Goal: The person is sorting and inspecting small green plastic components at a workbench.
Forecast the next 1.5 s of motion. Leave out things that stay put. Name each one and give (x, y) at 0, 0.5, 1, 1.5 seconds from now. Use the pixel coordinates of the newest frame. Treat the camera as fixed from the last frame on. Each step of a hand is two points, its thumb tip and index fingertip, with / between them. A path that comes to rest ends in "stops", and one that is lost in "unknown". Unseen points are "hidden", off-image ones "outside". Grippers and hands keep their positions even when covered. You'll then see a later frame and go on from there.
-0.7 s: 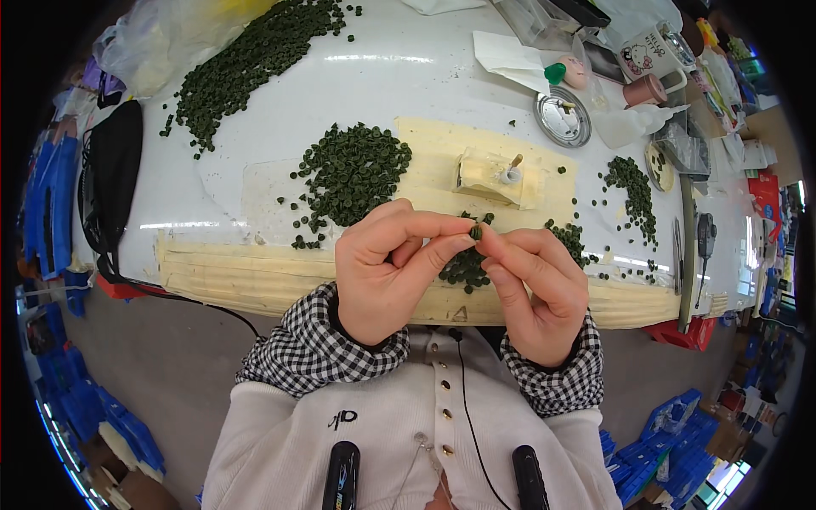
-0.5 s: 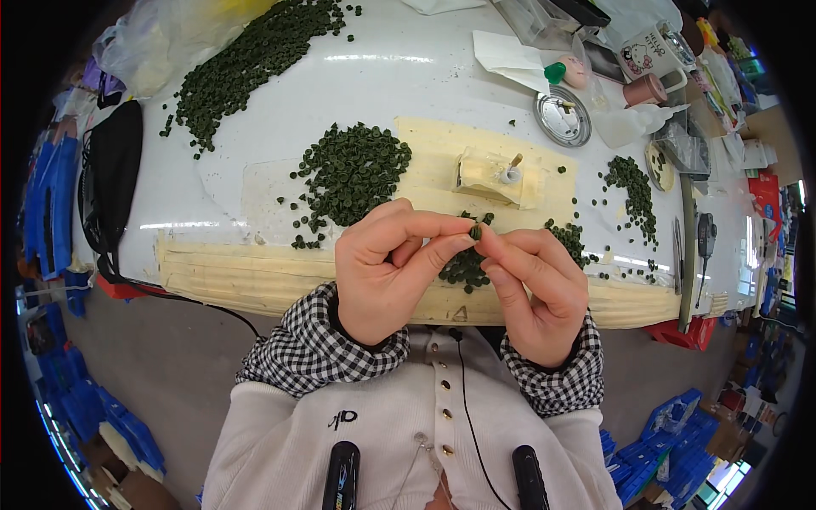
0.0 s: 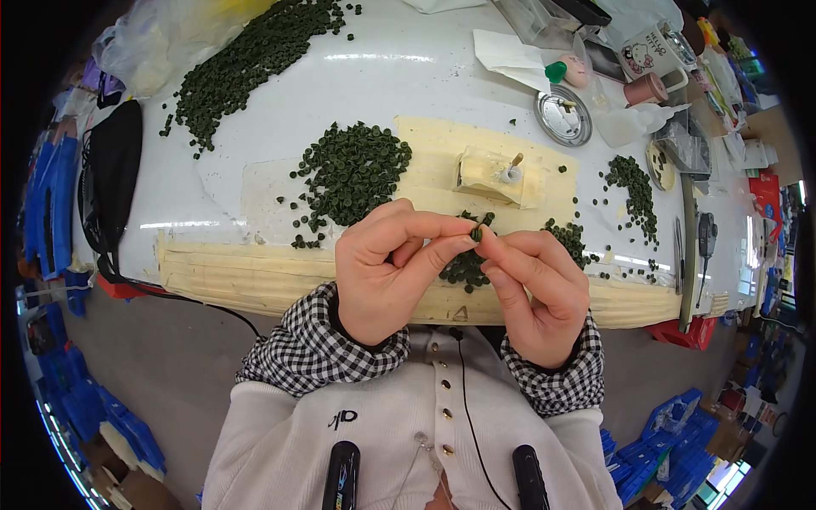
left hand: (459, 245)/(460, 222) (460, 246)/(462, 225) (444, 247)/(450, 229) (388, 199)/(409, 177)
right hand: (491, 270)/(484, 230) (488, 272)/(484, 231) (589, 208)/(593, 201) (584, 203)/(591, 201)

